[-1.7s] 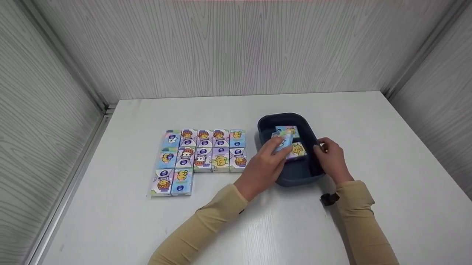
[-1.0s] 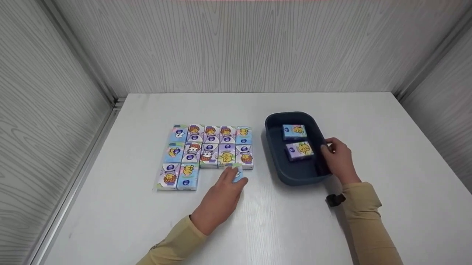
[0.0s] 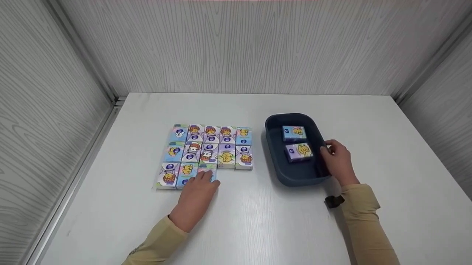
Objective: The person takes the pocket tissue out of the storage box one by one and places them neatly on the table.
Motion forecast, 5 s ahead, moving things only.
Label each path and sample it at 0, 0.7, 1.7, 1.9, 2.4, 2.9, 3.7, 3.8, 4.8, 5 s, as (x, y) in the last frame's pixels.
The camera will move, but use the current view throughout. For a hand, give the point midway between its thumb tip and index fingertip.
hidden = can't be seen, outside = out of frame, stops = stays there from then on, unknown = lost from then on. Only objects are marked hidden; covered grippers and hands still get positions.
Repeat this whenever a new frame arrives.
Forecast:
purple tissue pack with yellow cartoon figure: (299, 152) (299, 152) (300, 151) (300, 152) (300, 151) (303, 145) (261, 152) (253, 157) (233, 188) (229, 184)
left hand: (211, 186) (274, 168) (296, 150) (294, 149) (293, 151) (296, 144) (257, 156) (250, 160) (236, 201) (234, 196)

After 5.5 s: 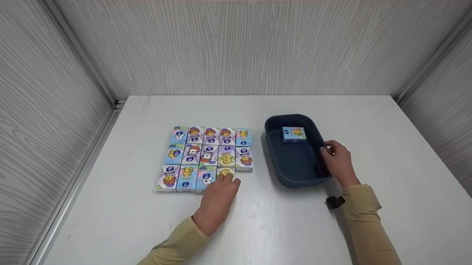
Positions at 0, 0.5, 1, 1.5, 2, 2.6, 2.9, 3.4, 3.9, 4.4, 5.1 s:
blue tissue pack with yellow cartoon figure: (294, 133) (294, 133) (294, 133) (294, 133) (294, 133) (294, 133) (295, 136) (296, 141) (298, 149) (303, 139) (276, 163)
left hand: (231, 185) (232, 185) (246, 178) (281, 153) (289, 143) (293, 140) (290, 143) (292, 146) (293, 144) (299, 136) (275, 160)

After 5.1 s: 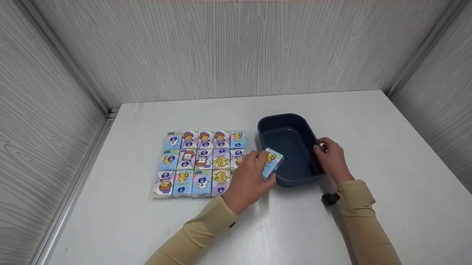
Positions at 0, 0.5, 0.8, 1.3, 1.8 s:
blue tissue pack with yellow cartoon figure: (270, 163) (255, 188) (251, 188) (248, 191) (240, 182)
left hand: (269, 161) (259, 181) (255, 188) (252, 196) (246, 189)

